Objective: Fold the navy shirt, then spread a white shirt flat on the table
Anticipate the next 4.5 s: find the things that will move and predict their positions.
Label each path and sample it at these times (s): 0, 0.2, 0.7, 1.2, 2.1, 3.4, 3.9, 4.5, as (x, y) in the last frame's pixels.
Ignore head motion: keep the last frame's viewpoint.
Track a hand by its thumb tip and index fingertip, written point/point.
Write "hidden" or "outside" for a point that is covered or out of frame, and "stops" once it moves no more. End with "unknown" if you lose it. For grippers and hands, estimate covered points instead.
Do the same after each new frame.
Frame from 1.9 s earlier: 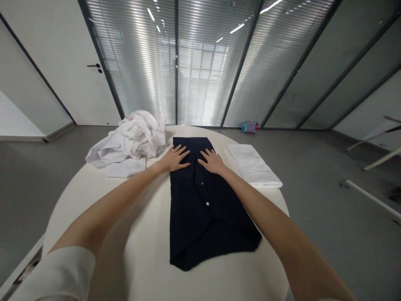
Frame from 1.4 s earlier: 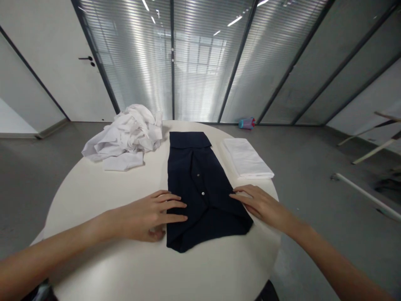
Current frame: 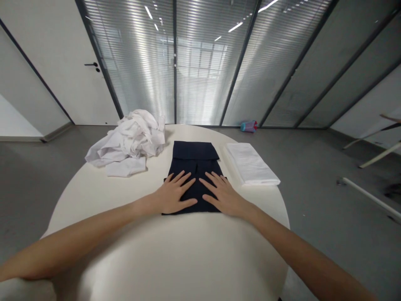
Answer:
navy shirt: (195, 178) (197, 179) (198, 180) (198, 180) (197, 180) (198, 172) (198, 184) (197, 186)
left hand: (194, 196)/(195, 176) (197, 193)/(197, 179) (177, 153)/(178, 148) (180, 159)/(179, 157) (177, 165)/(173, 161) (212, 188)/(210, 170) (200, 184)/(205, 179) (171, 207)/(178, 195)
right hand: (204, 194)/(200, 178) (207, 178)/(202, 171) (214, 154)/(213, 149) (215, 161)/(212, 161) (213, 166)/(217, 167) (198, 142)/(199, 139) (213, 171)/(210, 172) (222, 197)/(217, 195)

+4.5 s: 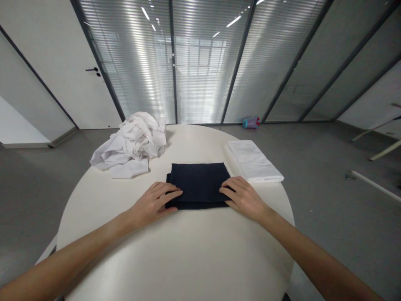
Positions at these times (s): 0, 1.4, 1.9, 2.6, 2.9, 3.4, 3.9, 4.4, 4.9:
navy shirt: (199, 186) (202, 189) (201, 190) (203, 187) (204, 183) (195, 182) (193, 184) (199, 176) (263, 137)
left hand: (174, 207)/(180, 195) (197, 190)/(195, 171) (196, 187)/(195, 171) (195, 194)/(199, 180) (186, 205)/(200, 197) (180, 187)/(182, 170) (180, 184)/(175, 174) (186, 179)/(180, 166) (249, 148)/(240, 129)
right hand: (225, 196)/(219, 193) (202, 185)/(208, 168) (203, 183)/(206, 167) (210, 186)/(207, 170) (210, 185)/(208, 170) (209, 180)/(205, 175) (208, 179)/(212, 179) (212, 177)/(212, 167) (276, 148)/(280, 134)

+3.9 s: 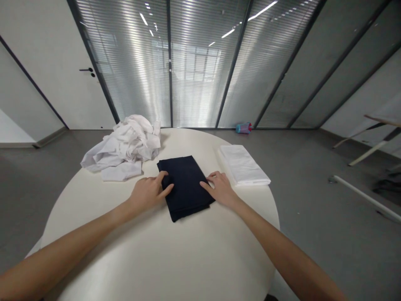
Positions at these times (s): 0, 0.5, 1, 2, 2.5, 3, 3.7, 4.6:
navy shirt: (185, 186) (191, 179) (251, 143) (245, 164) stops
white button-up shirt: (136, 138) (136, 138) (136, 138) (136, 138) (136, 138) (137, 136) (162, 146) (170, 168)
left hand: (173, 186)/(169, 177) (179, 181)/(173, 169) (239, 152)/(231, 135) (182, 180)/(182, 182) (164, 186)/(169, 186) (147, 154)/(151, 146) (181, 170)/(185, 167) (169, 198)/(175, 194)
right hand: (200, 182)/(204, 182) (204, 180)/(205, 171) (263, 154)/(267, 140) (227, 148)/(232, 143) (189, 171)/(191, 175) (190, 175)/(194, 182) (199, 161)/(195, 166) (214, 157)/(213, 146)

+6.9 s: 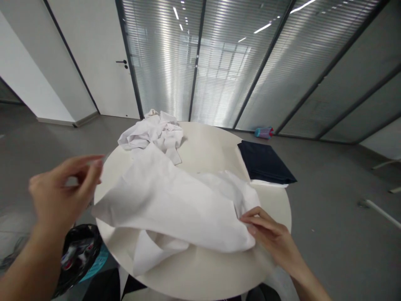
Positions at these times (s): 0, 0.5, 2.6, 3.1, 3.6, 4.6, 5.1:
white button-up shirt: (182, 205) (178, 196) (212, 127) (193, 200) (189, 202) (191, 182) (194, 188)
right hand: (246, 227)/(239, 221) (208, 233)/(202, 209) unknown

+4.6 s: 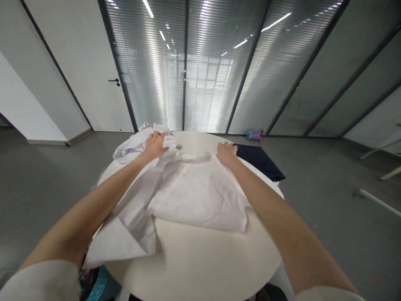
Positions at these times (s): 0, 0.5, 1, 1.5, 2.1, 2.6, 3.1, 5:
white button-up shirt: (188, 191) (192, 197) (187, 195) (180, 191) (181, 191) (187, 187) (182, 208) (191, 222)
left hand: (168, 148)/(168, 139) (177, 187)/(182, 183) (98, 228)/(122, 211) (75, 181)/(65, 184) (116, 214)/(115, 207) (120, 178)/(119, 167) unknown
right hand: (218, 151)/(218, 147) (195, 151)/(202, 142) (204, 194)/(201, 186) (229, 221)/(223, 218) (231, 224)/(233, 195) (231, 205)/(238, 179) (251, 186)/(241, 173) (286, 223)/(282, 226)

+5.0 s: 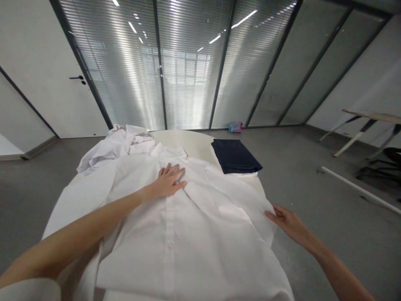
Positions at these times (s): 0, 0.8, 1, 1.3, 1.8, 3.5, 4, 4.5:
navy shirt: (236, 156) (209, 140) (205, 138) (200, 135) (203, 137) stops
white button-up shirt: (175, 226) (168, 221) (167, 214) (166, 211) (168, 219) (182, 228) (178, 238) (184, 238)
folded white garment: (242, 174) (211, 154) (207, 152) (204, 150) (210, 149) stops
left hand: (184, 181)/(184, 169) (181, 190)/(183, 176) (181, 190)/(183, 176) (182, 190)/(184, 176) (177, 180)/(179, 170) unknown

